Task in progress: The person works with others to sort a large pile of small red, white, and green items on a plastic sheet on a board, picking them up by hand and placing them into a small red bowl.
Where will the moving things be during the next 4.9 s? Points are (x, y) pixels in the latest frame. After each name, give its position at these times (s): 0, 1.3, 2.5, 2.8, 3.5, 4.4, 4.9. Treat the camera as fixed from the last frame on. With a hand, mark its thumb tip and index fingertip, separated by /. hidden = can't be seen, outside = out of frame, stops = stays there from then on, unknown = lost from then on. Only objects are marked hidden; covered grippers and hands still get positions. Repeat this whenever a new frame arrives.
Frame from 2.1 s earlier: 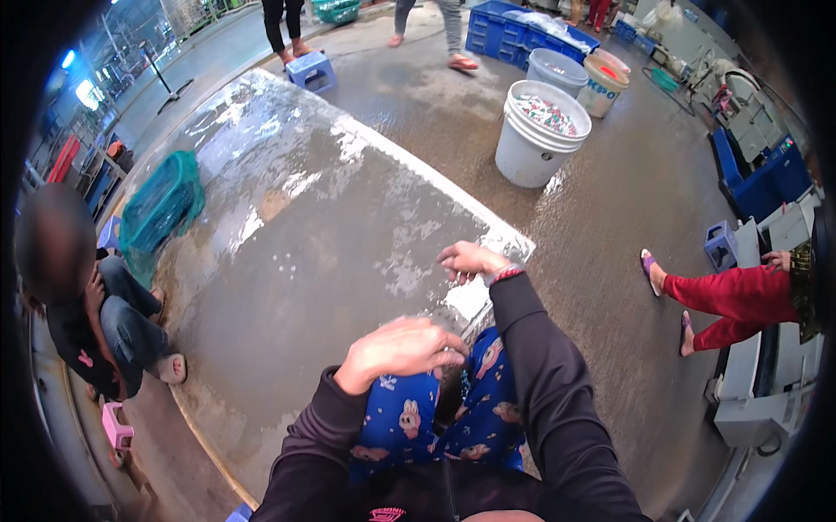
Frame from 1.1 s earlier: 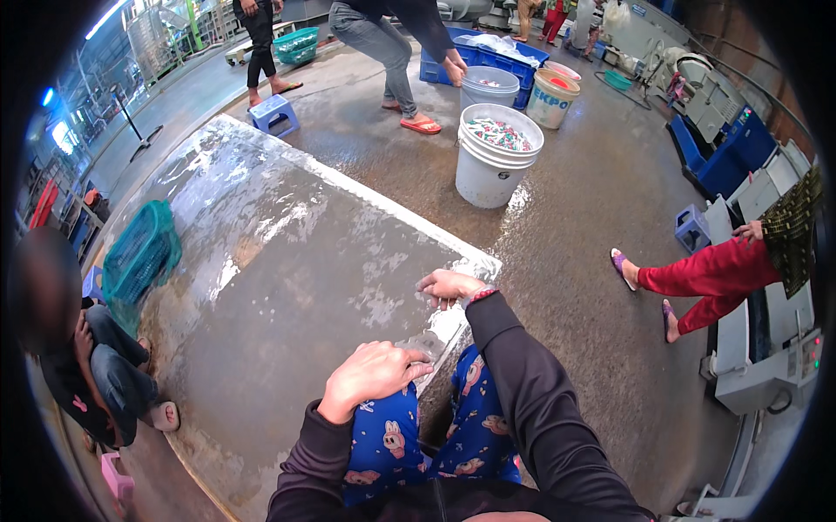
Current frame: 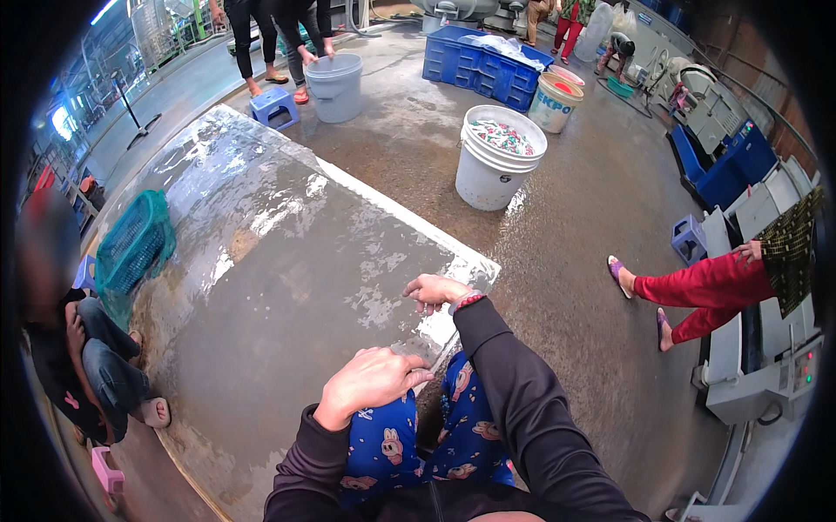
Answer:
left hand: (427, 377)/(421, 370) (428, 394)/(432, 381) (417, 376)/(413, 357) (420, 370)/(408, 360) (417, 398)/(430, 379) (427, 383)/(415, 367) (427, 382)/(422, 368)
right hand: (421, 297)/(407, 293) (428, 300)/(410, 295) (407, 292)/(399, 291) (412, 299)/(403, 297) (437, 304)/(419, 298) (407, 293)/(397, 293) (416, 300)/(406, 298)

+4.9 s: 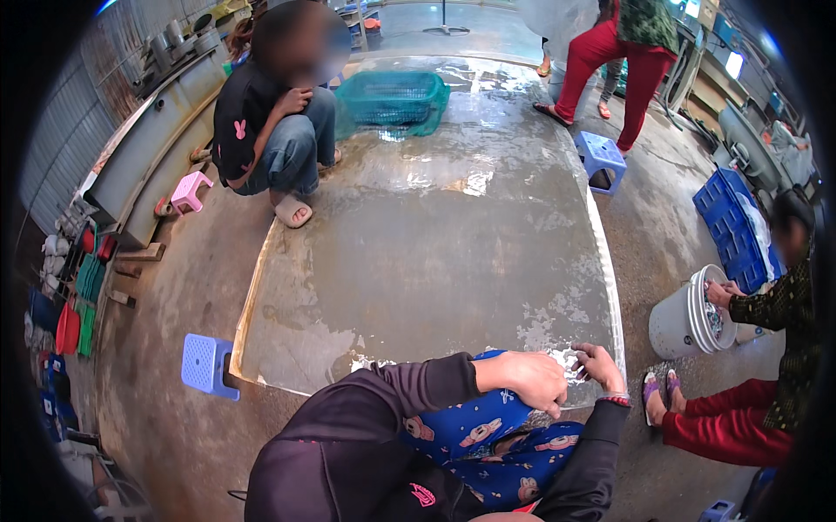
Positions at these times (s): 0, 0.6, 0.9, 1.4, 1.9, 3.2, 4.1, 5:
small red bowl with handle: (528, 506) (528, 506) (528, 506) (528, 506) hidden hidden (600, 358) (615, 361)
left hand: (552, 415)/(553, 403) (554, 414)/(558, 411) (549, 410)/(553, 408) (555, 412)/(558, 408) (573, 362)/(579, 359) (519, 420)/(523, 416) (529, 420)/(533, 417) (556, 448)/(555, 446)
right hand: (580, 356)/(574, 348) (577, 361)/(571, 349) (574, 361)/(569, 351) (576, 364)/(570, 357) (579, 361)/(576, 356) (609, 381)/(603, 383) (606, 375)/(604, 377) (583, 405)/(567, 400)

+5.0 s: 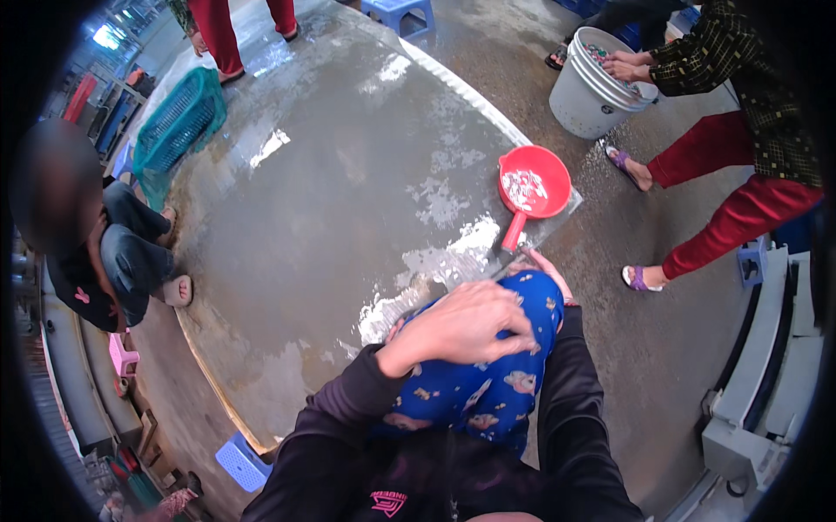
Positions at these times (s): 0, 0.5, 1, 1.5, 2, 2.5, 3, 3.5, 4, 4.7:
small red bowl with handle: (534, 183) (565, 190) (595, 332) (570, 358) (580, 367) stops
translucent plastic sheet: hidden hidden (314, 138) (314, 138) (314, 138) (309, 183) (266, 244) (323, 186) (298, 188) (269, 209)
left hand: (523, 344)/(522, 338) (498, 333)/(499, 329) (484, 314)/(491, 315) (316, 227)/(289, 191) (401, 184)/(379, 147) (194, 318)/(192, 314) (232, 277)/(219, 247) (319, 331)/(307, 314) (251, 387)/(241, 386) (178, 451)/(171, 454)
right hand: (534, 249)/(515, 253) (537, 227)/(540, 230) (568, 334)/(568, 339) (544, 354)/(543, 357) (574, 380)/(578, 377) (618, 258)/(617, 242) (460, 178)/(470, 132) (457, 247)/(439, 225) (410, 109)/(438, 74) (412, 217)/(389, 208)

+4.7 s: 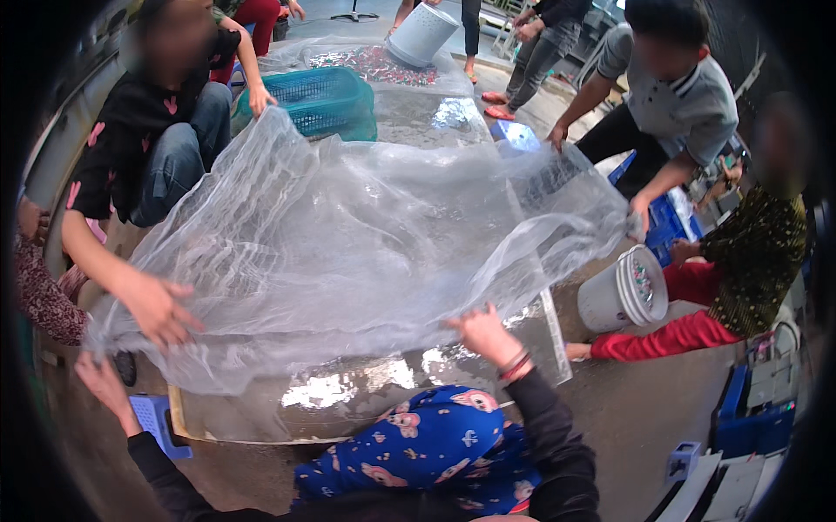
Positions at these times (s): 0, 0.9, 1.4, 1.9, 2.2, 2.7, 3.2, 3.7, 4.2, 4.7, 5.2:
translucent plastic sheet: (372, 254) (388, 271) (386, 270) (401, 265) (386, 283) (388, 280) (400, 283) (387, 292) (361, 273) (355, 278) (355, 284)
left hand: (111, 363)/(100, 358) (125, 384)/(126, 384) (263, 374)/(262, 354) (317, 376)/(312, 372) (303, 437)/(305, 427) (234, 366)/(220, 377) (253, 316)/(249, 319) (198, 331)/(203, 338) (170, 304)/(180, 305) (149, 296)/(154, 291) (150, 290)/(153, 287)
right hand: (468, 336)/(454, 319) (461, 336)/(451, 323) (472, 336)/(478, 338) (509, 362)/(511, 366) (487, 399)/(491, 399) (479, 390)/(479, 390) (482, 381)/(480, 381) (500, 395)/(497, 395) (499, 386)/(495, 385) (496, 378)/(491, 378) (497, 373)/(492, 373)

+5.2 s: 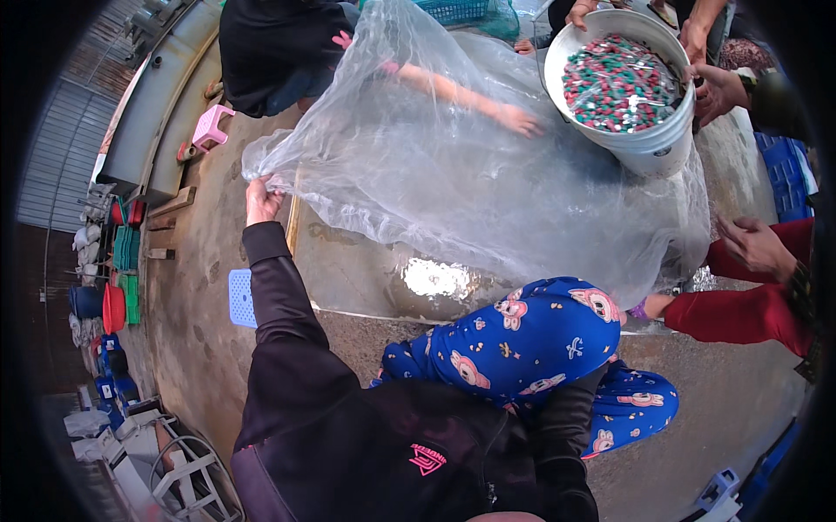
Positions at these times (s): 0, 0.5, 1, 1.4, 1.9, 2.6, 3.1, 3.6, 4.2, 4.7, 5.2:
translucent plastic sheet: (490, 170) (485, 173) (490, 167) (486, 169) (471, 182) (470, 180) (466, 174) (467, 175) (462, 178) (463, 175) (475, 176)
left hand: (266, 173)/(270, 170) (240, 164)/(241, 158) (237, 155)/(243, 149) (228, 157)/(234, 148) (224, 153)/(230, 144) (212, 139)/(221, 131) (210, 135)/(220, 123) (212, 134)/(222, 123) (219, 125)/(227, 114) (237, 138)/(244, 129) (234, 150)/(242, 142)
right hand: (617, 296)/(612, 295) (613, 289)/(607, 290) (615, 294)/(613, 288) (615, 295)/(617, 288) (623, 294)/(623, 286) (625, 292)/(626, 285) stops

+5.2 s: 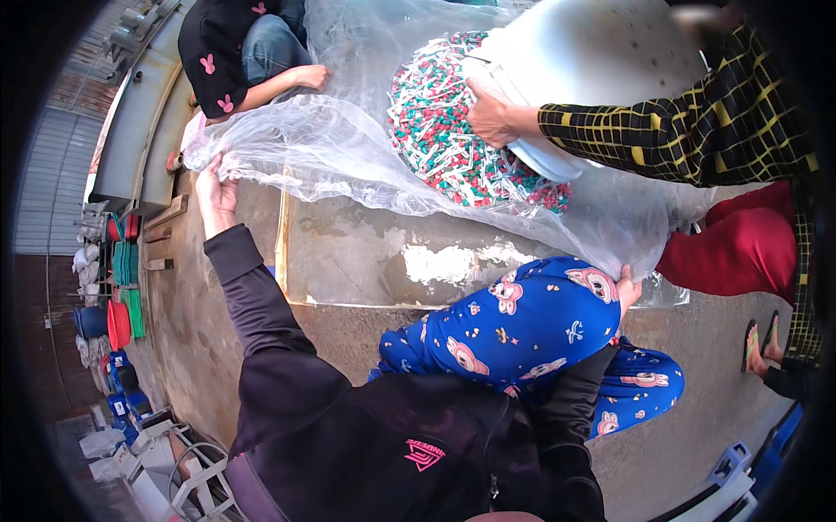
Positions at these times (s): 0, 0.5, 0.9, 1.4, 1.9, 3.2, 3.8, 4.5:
small red bowl with handle: hidden hidden (609, 426) (609, 426) (609, 426) (679, 307) (661, 291) (661, 291)
translucent plastic sheet: (464, 157) (478, 170) (474, 160) (459, 165) (459, 140) (505, 145) stops
left hand: (215, 155)/(222, 146) (225, 158)/(232, 152) (228, 148)/(235, 141) (242, 169)/(245, 166) (297, 188)/(294, 179) (242, 184)/(247, 161) (238, 204)/(245, 183) (428, 280)/(433, 275)
right hand: (628, 265)/(632, 258) (620, 263)/(626, 254) (620, 262)/(625, 253) (608, 251)/(617, 243) (701, 419)/(731, 423) (637, 339)/(639, 340) (664, 365)/(651, 349) (611, 366)/(565, 365)

